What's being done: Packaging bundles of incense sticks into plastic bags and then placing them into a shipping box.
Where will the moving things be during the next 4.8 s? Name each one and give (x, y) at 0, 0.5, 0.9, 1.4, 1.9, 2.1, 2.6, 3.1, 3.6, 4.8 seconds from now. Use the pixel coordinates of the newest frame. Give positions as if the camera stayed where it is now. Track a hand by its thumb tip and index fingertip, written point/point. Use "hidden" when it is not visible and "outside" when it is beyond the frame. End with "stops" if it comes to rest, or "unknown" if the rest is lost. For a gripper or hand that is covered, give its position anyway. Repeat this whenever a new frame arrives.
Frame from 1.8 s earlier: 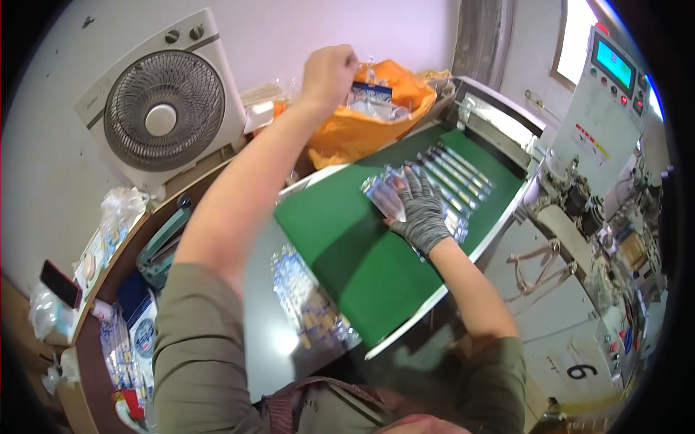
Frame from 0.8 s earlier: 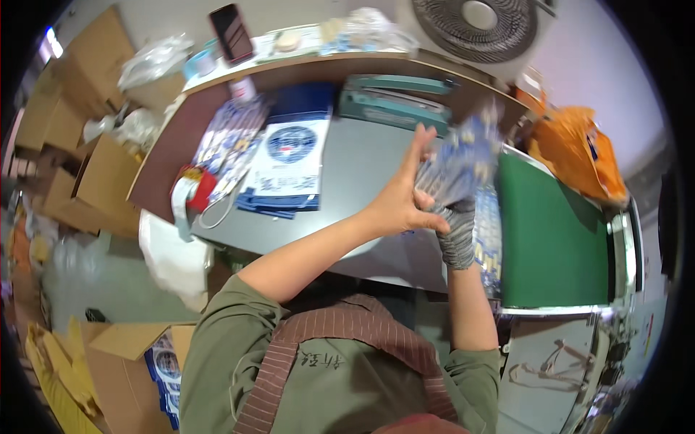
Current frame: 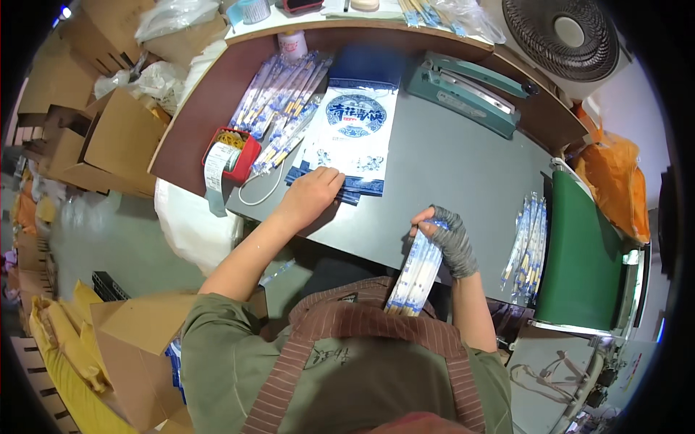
bundle of wrapped sticks: (417, 269) (436, 276) (439, 282) (456, 297) (436, 283) (435, 282) (438, 295) (426, 285) (422, 324) hidden
blue and white plastic bag: (353, 130) (350, 127) (349, 129) (347, 146) (401, 169) (381, 166) (387, 184) (388, 162) (430, 236) (484, 96)
left hand: (331, 193)/(341, 177) (321, 191)/(334, 175) (330, 170)/(327, 162) (387, 194)/(387, 192) (418, 228)/(430, 219) (414, 223)/(423, 204) (425, 241)/(433, 207) (421, 224)/(441, 211) (410, 313)/(423, 306) (491, 65)/(492, 66)
right hand: (422, 222)/(416, 222) (445, 232)/(438, 227) (452, 235)/(445, 231) (468, 250)/(463, 243) (435, 227)/(427, 226) (435, 225)/(428, 224) (424, 232)/(416, 229) (418, 228)/(414, 221) (423, 331)/(426, 304) (539, 112)/(529, 96)

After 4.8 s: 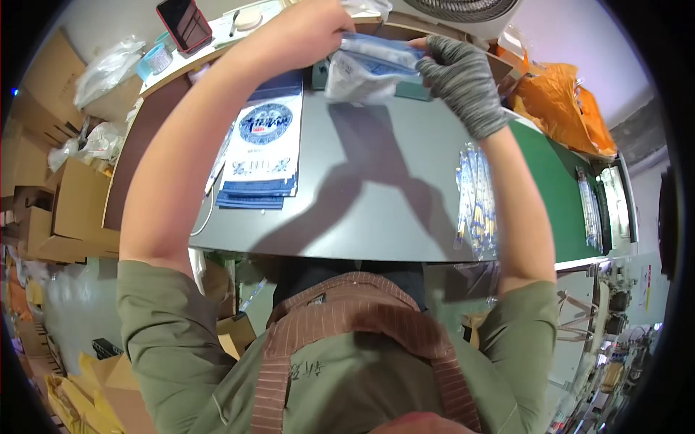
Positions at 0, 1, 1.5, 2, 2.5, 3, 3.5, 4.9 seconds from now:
bundle of wrapped sticks: (476, 199) (439, 201) (425, 190) (448, 162) (377, 256) (364, 257) (395, 263) (412, 285)
blue and white plastic bag: (371, 67) (332, 144) stops
blue and white plastic bag: (264, 136) (264, 136) (264, 136) (264, 136) (264, 136) (262, 141) (315, 152) (364, 175)
left hand: (346, 33)/(353, 34) (455, 161)/(426, 151) (443, 155)/(413, 152) (439, 208)/(433, 156) (274, 203)/(276, 185) (250, 179)/(250, 174) (361, 182)/(349, 183) (393, 238)/(396, 222)
right hand: (424, 58)/(410, 47) (458, 172)/(473, 173) (432, 161)/(430, 157) (437, 168)/(463, 117) (386, 199)/(382, 206) (373, 198)/(369, 203) (411, 207)/(404, 212) (439, 230)/(429, 235)

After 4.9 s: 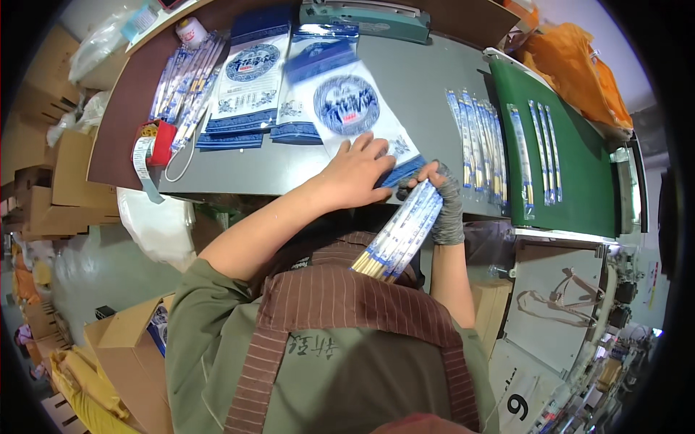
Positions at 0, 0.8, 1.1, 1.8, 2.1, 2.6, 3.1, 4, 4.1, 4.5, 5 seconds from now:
bundle of wrapped sticks: (400, 232) (407, 239) (409, 237) (405, 239) (408, 240) (411, 242) (384, 226) (377, 224) (363, 255) (494, 50) hidden
blue and white plastic bag: (350, 112) (361, 86) (358, 89) (395, 115) (403, 120) (401, 118) (387, 116) (411, 154) (417, 179) (467, 68) (404, 11)
left hand: (382, 181)/(386, 164) (346, 142)/(350, 136) (350, 136)/(349, 134) (409, 165)/(391, 164) (407, 182)/(401, 176) (397, 184)/(403, 175) (382, 165)/(384, 161) (351, 210)/(357, 190) (345, 224)/(351, 209) (421, 29)/(432, 21) outside
right hand: (432, 172)/(422, 178) (447, 183)/(436, 188) (451, 182)/(439, 187) (446, 183)/(432, 188) (448, 187)/(434, 190) (454, 193)/(441, 194) (401, 159)/(394, 159) (405, 211)/(417, 176) (395, 239)/(412, 202) (502, 80)/(506, 70) (455, 22)/(446, 4)

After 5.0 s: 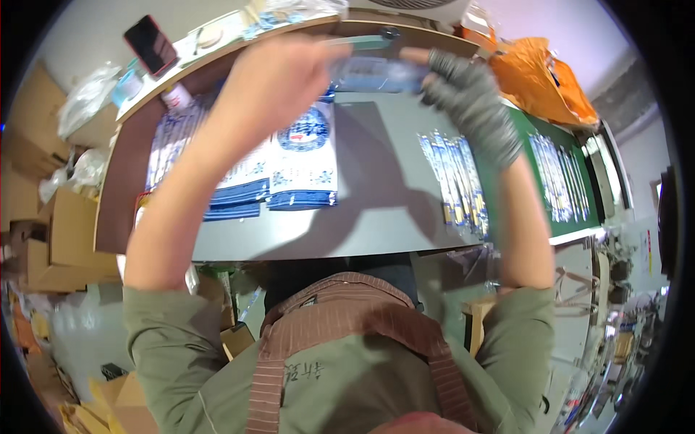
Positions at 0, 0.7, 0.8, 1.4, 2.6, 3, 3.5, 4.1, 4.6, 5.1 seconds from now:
bundle of wrapped sticks: (456, 182) (442, 172) (430, 172) (425, 158) (334, 246) (346, 246) (396, 258) (415, 258) (382, 264) (376, 251)
blue and white plastic bag: (375, 76) (320, 140) stops
blue and white plastic bag: (244, 168) (244, 168) (244, 168) (244, 168) (238, 149) (235, 153) (315, 152) (335, 152) (346, 152) (383, 172)
left hand: (318, 75)/(332, 66) (441, 153)/(415, 140) (436, 148)/(416, 143) (424, 201)/(418, 163) (227, 178)/(225, 175) (233, 177)/(222, 185) (365, 191)/(376, 174) (367, 207)/(371, 189) (368, 214)/(370, 193) (350, 242)/(358, 221)
right hand: (422, 82)/(412, 62) (452, 162)/(463, 167) (435, 157)/(438, 159) (403, 167)/(432, 107) (346, 204)/(343, 205) (352, 204)/(348, 204) (393, 214)/(386, 212) (386, 211)/(380, 212) (363, 226)/(368, 216) (384, 242)/(407, 206)

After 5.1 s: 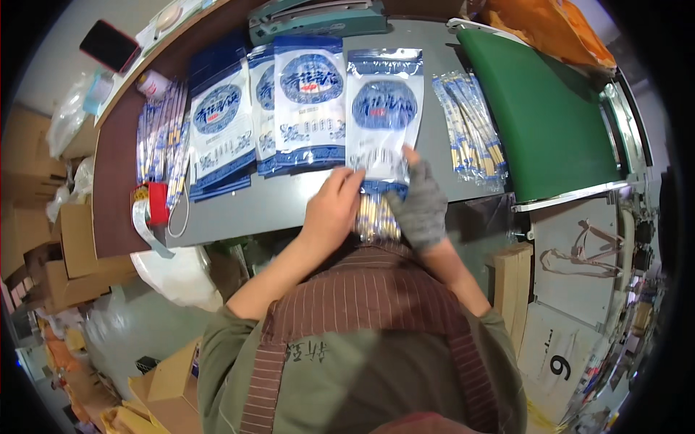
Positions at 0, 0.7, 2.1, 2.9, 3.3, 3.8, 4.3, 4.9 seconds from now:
bundle of wrapped sticks: (470, 128) (470, 128) (470, 128) (470, 128) (470, 122) (444, 123) (440, 67) (381, 213)
blue and white plastic bag: (383, 122) (422, 73) (448, 99) outside (311, 92) stops
left hand: (353, 203)/(358, 180) (352, 18)/outside (435, 152)/(426, 110) (243, 8)/(246, 3) (320, 165)/(321, 147) (451, 95)/(411, 86) (463, 113)/(406, 36) (391, 237)/(395, 222)
right hand: (391, 199)/(413, 158) (493, 51)/(463, 15) (499, 52)/(474, 28) outside (462, 133)/(489, 119) (448, 113)/(464, 105) (434, 88)/(440, 48) (358, 186)/(347, 171)

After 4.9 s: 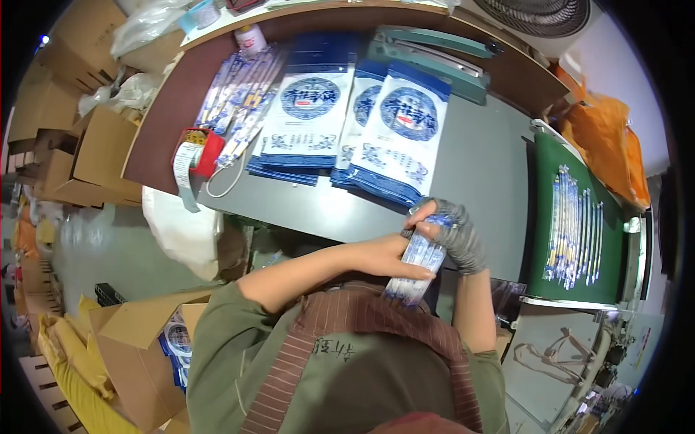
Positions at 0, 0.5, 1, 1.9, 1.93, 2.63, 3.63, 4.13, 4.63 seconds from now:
bundle of wrapped sticks: (418, 260) (391, 260) (408, 269) (421, 272) (419, 271) (394, 284) hidden hidden hidden
blue and white plastic bag: (307, 114) (306, 112) (313, 109) (421, 152) (422, 150) (442, 213) (527, 221) (424, 109) (395, 119)
left hand: (424, 284)/(429, 273) (290, 153)/(287, 146) (298, 112)/(303, 99) (431, 209)/(442, 192) (433, 215)/(446, 200) (369, 265)/(371, 263) (532, 156)/(523, 152) (379, 145)/(389, 130) (367, 156)/(380, 146)
right hand: (421, 233)/(414, 215) (395, 216)/(392, 212) (421, 225)/(416, 221) (430, 217)/(437, 209) (427, 221)/(438, 211) (428, 276)/(441, 250) (594, 252)/(595, 194) (474, 187)/(466, 157) (460, 194)/(451, 183)

